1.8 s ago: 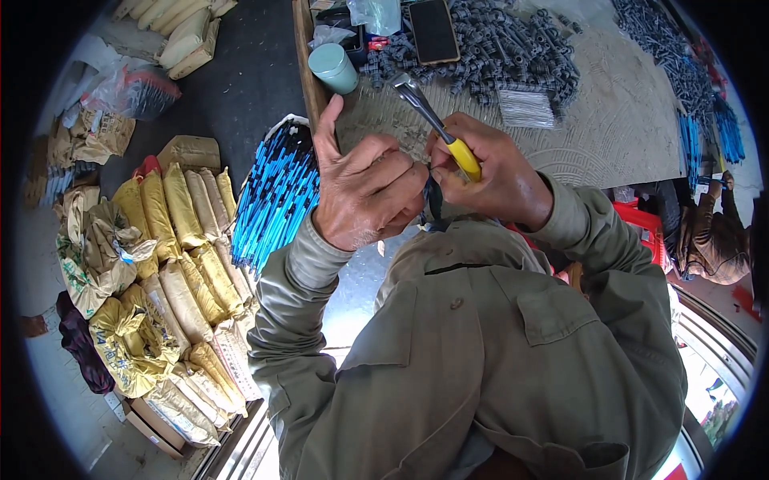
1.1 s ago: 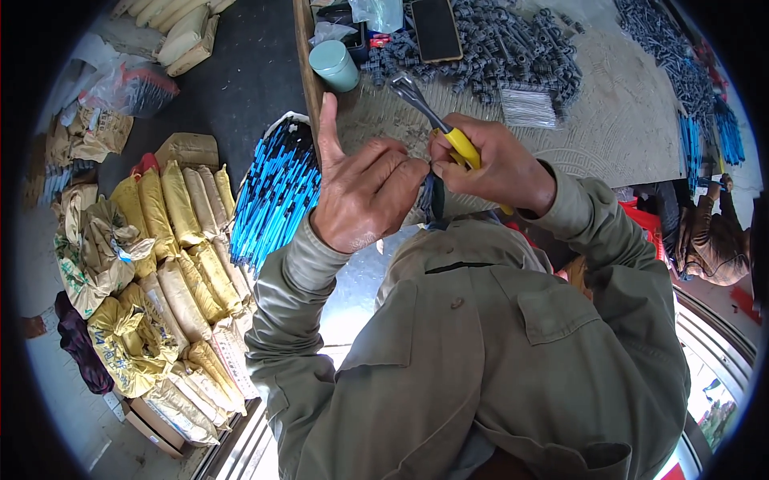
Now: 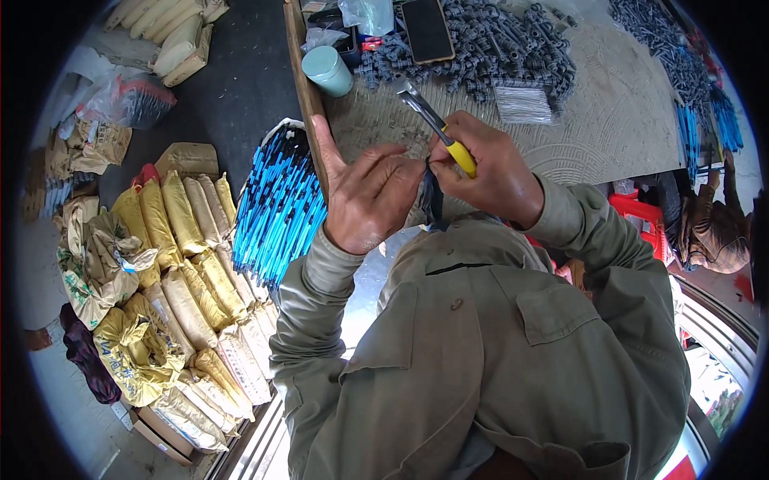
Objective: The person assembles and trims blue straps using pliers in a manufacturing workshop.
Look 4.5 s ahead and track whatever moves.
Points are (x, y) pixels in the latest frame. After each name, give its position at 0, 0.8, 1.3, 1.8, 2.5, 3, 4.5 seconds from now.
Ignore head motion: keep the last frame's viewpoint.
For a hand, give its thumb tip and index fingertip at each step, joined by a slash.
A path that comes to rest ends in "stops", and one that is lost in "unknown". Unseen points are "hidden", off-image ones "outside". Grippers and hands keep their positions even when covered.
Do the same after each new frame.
yellow-handled pliers: (447, 140) (444, 148) (456, 142) (453, 150) (474, 153) (473, 143) (457, 146)
left hand: (413, 175)/(415, 169) (425, 185)/(433, 178) (424, 179)/(427, 172) (428, 198)/(437, 184) (434, 187)/(439, 185) (438, 190)/(438, 190) (428, 189)/(431, 187)
right hand: (439, 165)/(442, 152) (450, 177)/(451, 168) (451, 170)/(457, 164) (451, 182)/(452, 173) (465, 185)/(467, 178) (463, 179)/(463, 172) (450, 172)/(454, 160)

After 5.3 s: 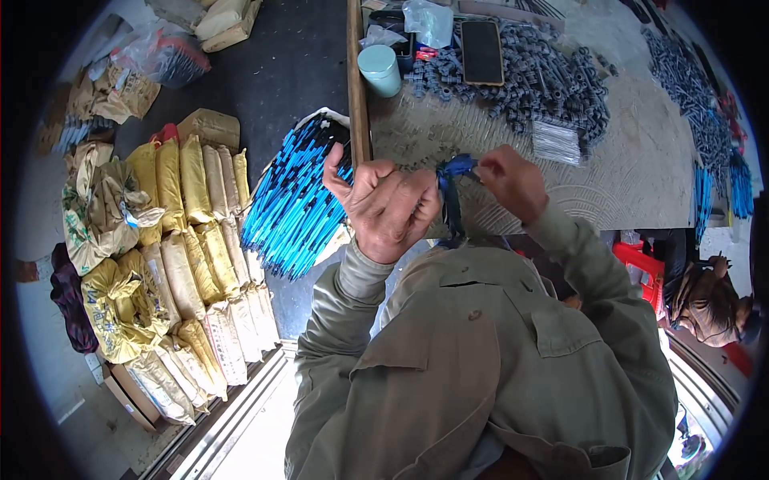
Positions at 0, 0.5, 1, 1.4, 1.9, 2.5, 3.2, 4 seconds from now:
dark blue and teal strap: (449, 186) (455, 189) (456, 196) (455, 210) (452, 208) (456, 213) (461, 201) (464, 197)
left hand: (425, 183)/(427, 182) (442, 186)/(440, 185) (441, 187)/(440, 185) (441, 195)/(449, 186) (443, 192)/(445, 184) (448, 191)/(458, 183) (448, 174)/(448, 169) (449, 171)/(450, 166)
right hand: (479, 177)/(483, 169) (466, 180)/(463, 167) (467, 178)/(464, 169) (474, 176)/(475, 173) (468, 184)/(473, 180) (476, 181)/(477, 175) (476, 184)/(481, 177) (469, 170)/(472, 166)

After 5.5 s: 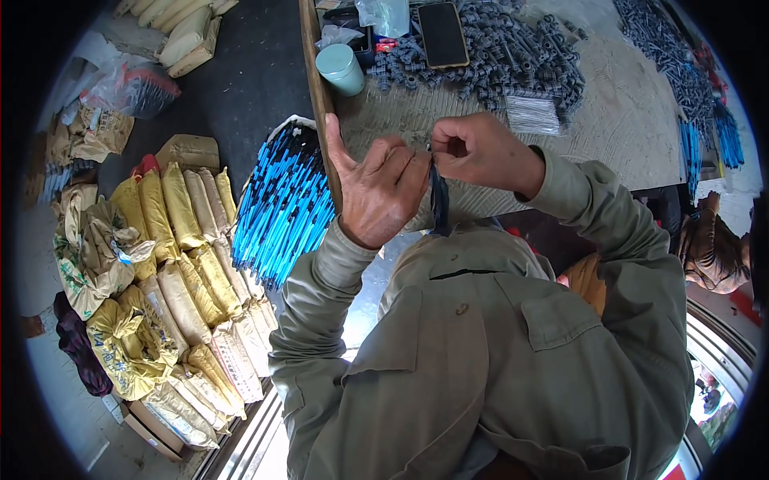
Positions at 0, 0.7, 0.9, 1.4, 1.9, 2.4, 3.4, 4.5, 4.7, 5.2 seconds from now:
dark blue and teal strap: (439, 192) (434, 185) (436, 199) (439, 184) (427, 170) (417, 150) (483, 134) (457, 245) (476, 307) (541, 275)
left hand: (418, 169)/(421, 162) (413, 166)/(415, 154) (415, 173)/(417, 167) (419, 178)/(418, 161) (393, 174)/(393, 158) (383, 144)/(396, 139) (463, 44)/(495, 45) (127, 98)/(149, 79) (537, 189)/(545, 194) (555, 289)/(549, 293)
right hand: (439, 162)/(444, 160) (436, 153)/(442, 150) (436, 162)/(440, 158) (446, 158)/(450, 152) (447, 150)/(450, 147) (458, 125)/(433, 126) (527, 63)/(511, 22) (528, 295)/(518, 291) (496, 346)/(500, 329) (560, 253)/(545, 244)

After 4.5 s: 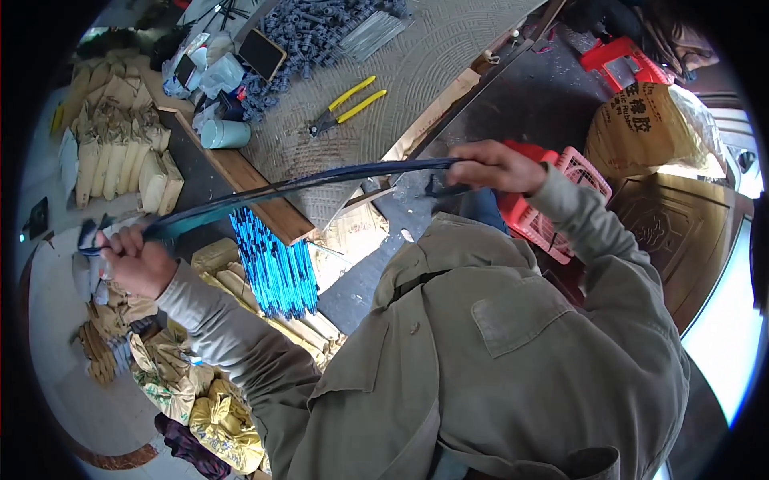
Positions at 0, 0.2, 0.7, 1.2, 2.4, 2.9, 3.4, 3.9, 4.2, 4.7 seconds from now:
dark blue and teal strap: (294, 185) (350, 221) (469, 151) (536, 127) (501, 103) (518, 101) hidden hidden hidden hidden
left hand: (102, 239)/(104, 225) (303, 95)/(332, 87) (480, 151)/(492, 162) (513, 136)/(507, 145) (493, 96)/(503, 100) (515, 94)/(517, 97) (492, 40)/(480, 33) (497, 67)/(487, 63) (480, 88)/(468, 84) (478, 106)/(468, 101)
right hand: (453, 178)/(449, 182) (427, 249)/(423, 230) (477, 117)/(463, 122) (559, 139)/(558, 142) (503, 129)/(508, 119) (518, 95)/(516, 89) (540, 42)/(537, 39) (543, 30)/(540, 27) (521, 32)/(517, 29) (525, 53)/(522, 48)

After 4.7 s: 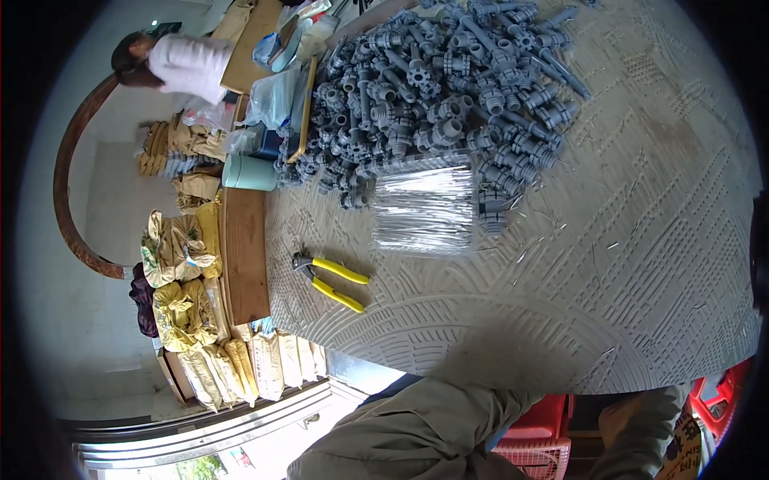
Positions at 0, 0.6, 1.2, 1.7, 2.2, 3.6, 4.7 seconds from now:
sack of blue rods: (238, 286) (238, 286) (238, 286) (238, 286) (286, 269) (295, 265) (290, 258)
single blue rod: hidden (302, 318) (302, 318) (300, 317) (304, 295) hidden hidden
left hand: (550, 310)/(551, 289) (450, 411)/(466, 401) (309, 335)/(312, 330) (233, 325)/(229, 309) (258, 249)/(265, 229) (263, 251)/(276, 238) (287, 230)/(289, 216)
right hand: (664, 286)/(668, 275) (549, 410)/(555, 404) (350, 340)/(352, 334) (315, 313)/(326, 314) (323, 288)/(338, 287) (311, 288)/(330, 293) (277, 272)/(313, 282)

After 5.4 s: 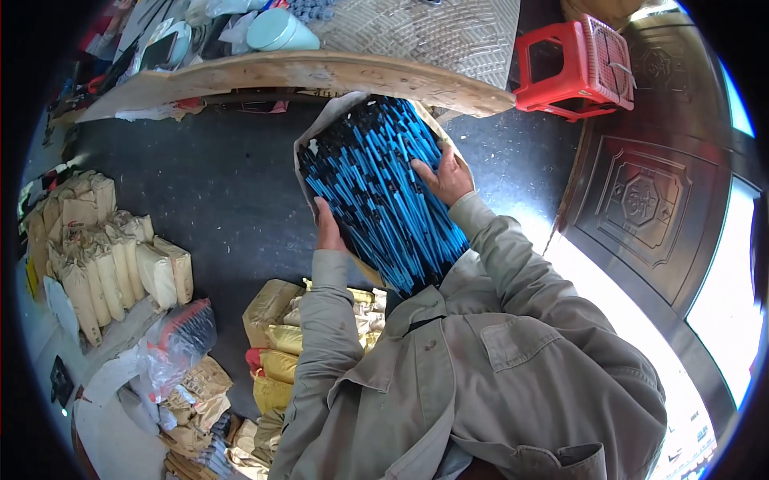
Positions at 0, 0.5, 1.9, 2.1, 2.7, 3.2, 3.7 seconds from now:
left hand: (315, 198)/(332, 189) (313, 209)/(326, 204) (325, 236)/(334, 224) (330, 225)/(333, 215) (320, 219)/(333, 208) (318, 216)/(331, 208) (316, 226)/(328, 209)
right hand: (413, 165)/(438, 147) (426, 168)/(431, 145) (405, 237)/(425, 187) (409, 213)/(434, 180) (419, 191)/(437, 164) (424, 188)/(434, 153) (416, 193)/(424, 168)

